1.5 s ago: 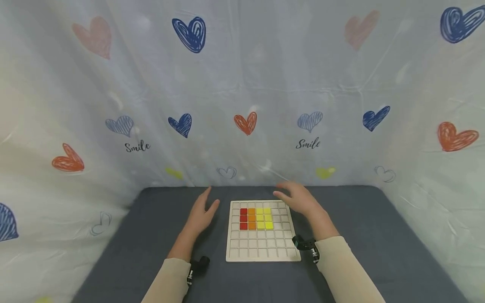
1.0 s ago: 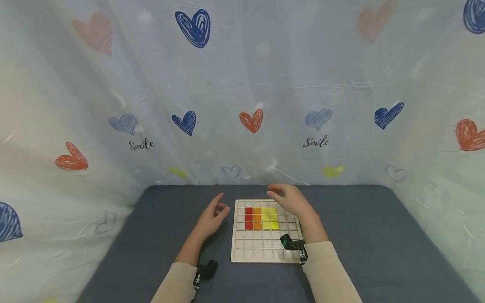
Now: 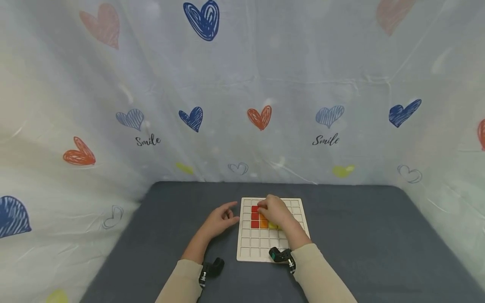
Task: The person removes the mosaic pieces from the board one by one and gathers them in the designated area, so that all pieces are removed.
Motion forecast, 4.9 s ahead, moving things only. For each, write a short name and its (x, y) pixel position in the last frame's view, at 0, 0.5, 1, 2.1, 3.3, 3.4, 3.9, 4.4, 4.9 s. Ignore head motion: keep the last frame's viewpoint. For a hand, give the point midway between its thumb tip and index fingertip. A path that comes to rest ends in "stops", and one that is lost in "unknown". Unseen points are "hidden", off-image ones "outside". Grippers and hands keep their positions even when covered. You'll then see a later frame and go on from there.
red square tile: (255, 209) (255, 209) (256, 206) (278, 194) (312, 203) (312, 206) (309, 210) stops
right hand: (256, 208) (254, 209) (255, 206) (279, 195) (314, 204) (313, 206) (311, 209) (311, 202) (296, 194)

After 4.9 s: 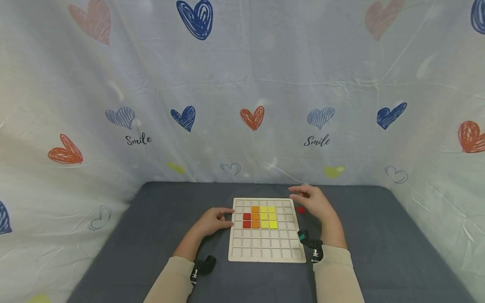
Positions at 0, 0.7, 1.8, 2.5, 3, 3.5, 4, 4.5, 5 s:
orange square tile: (255, 209) (255, 209) (254, 208) (257, 200) (272, 190) (288, 186) (304, 191) (313, 201) (312, 208)
right hand: (288, 194) (259, 202) (254, 208) (258, 200) (273, 190) (290, 187) (306, 190) (314, 201) (315, 209)

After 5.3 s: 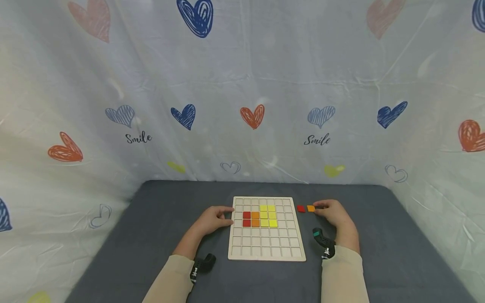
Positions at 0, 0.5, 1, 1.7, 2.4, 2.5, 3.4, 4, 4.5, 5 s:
yellow square tile: (263, 207) (263, 207) (263, 207) (263, 207) (263, 207) (263, 207) (263, 207) (267, 196) (279, 185) (301, 183)
right hand: (314, 209) (316, 197) (303, 187) (278, 192) (263, 204) (263, 206) (262, 208) (268, 197) (280, 187) (304, 184)

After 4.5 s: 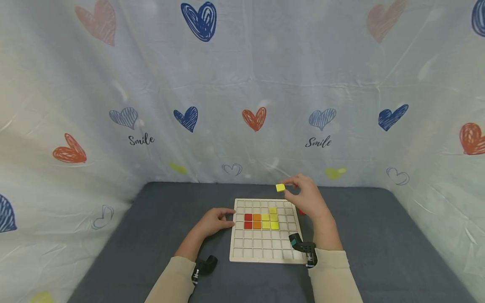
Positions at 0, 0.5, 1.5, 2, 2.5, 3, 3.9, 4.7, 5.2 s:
yellow square tile: (280, 187) (302, 185) (328, 198) (324, 210) stops
right hand: (281, 189) (305, 186) (331, 199) (329, 210) (329, 210) (314, 192) (273, 200) (273, 208) (271, 208)

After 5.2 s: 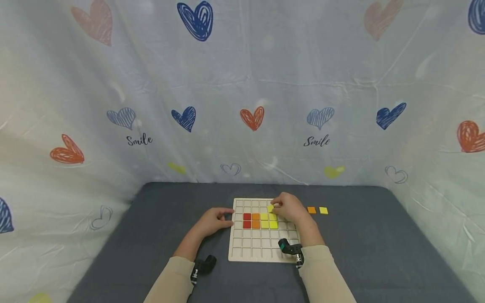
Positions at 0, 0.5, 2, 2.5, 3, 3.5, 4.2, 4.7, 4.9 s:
yellow square tile: (271, 208) (271, 201) (315, 185) (330, 192) (337, 206) stops
right hand: (270, 207) (271, 200) (318, 184) (333, 191) (341, 206) (341, 210) (337, 197) (313, 184) (303, 184)

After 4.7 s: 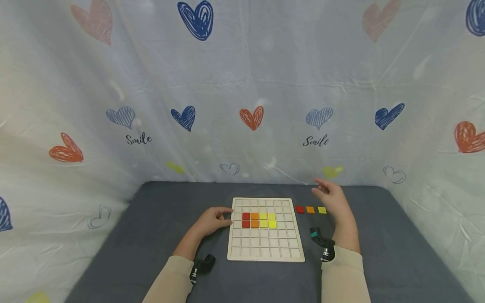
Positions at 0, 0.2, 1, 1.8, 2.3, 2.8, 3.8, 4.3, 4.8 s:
red square tile: (246, 216) (246, 216) (246, 216) (246, 216) (246, 215) (248, 207) (282, 192) (297, 203) (305, 217)
right hand: (312, 184) (302, 184) (259, 198) (247, 216) (246, 215) (249, 207) (283, 193) (299, 204) (306, 216)

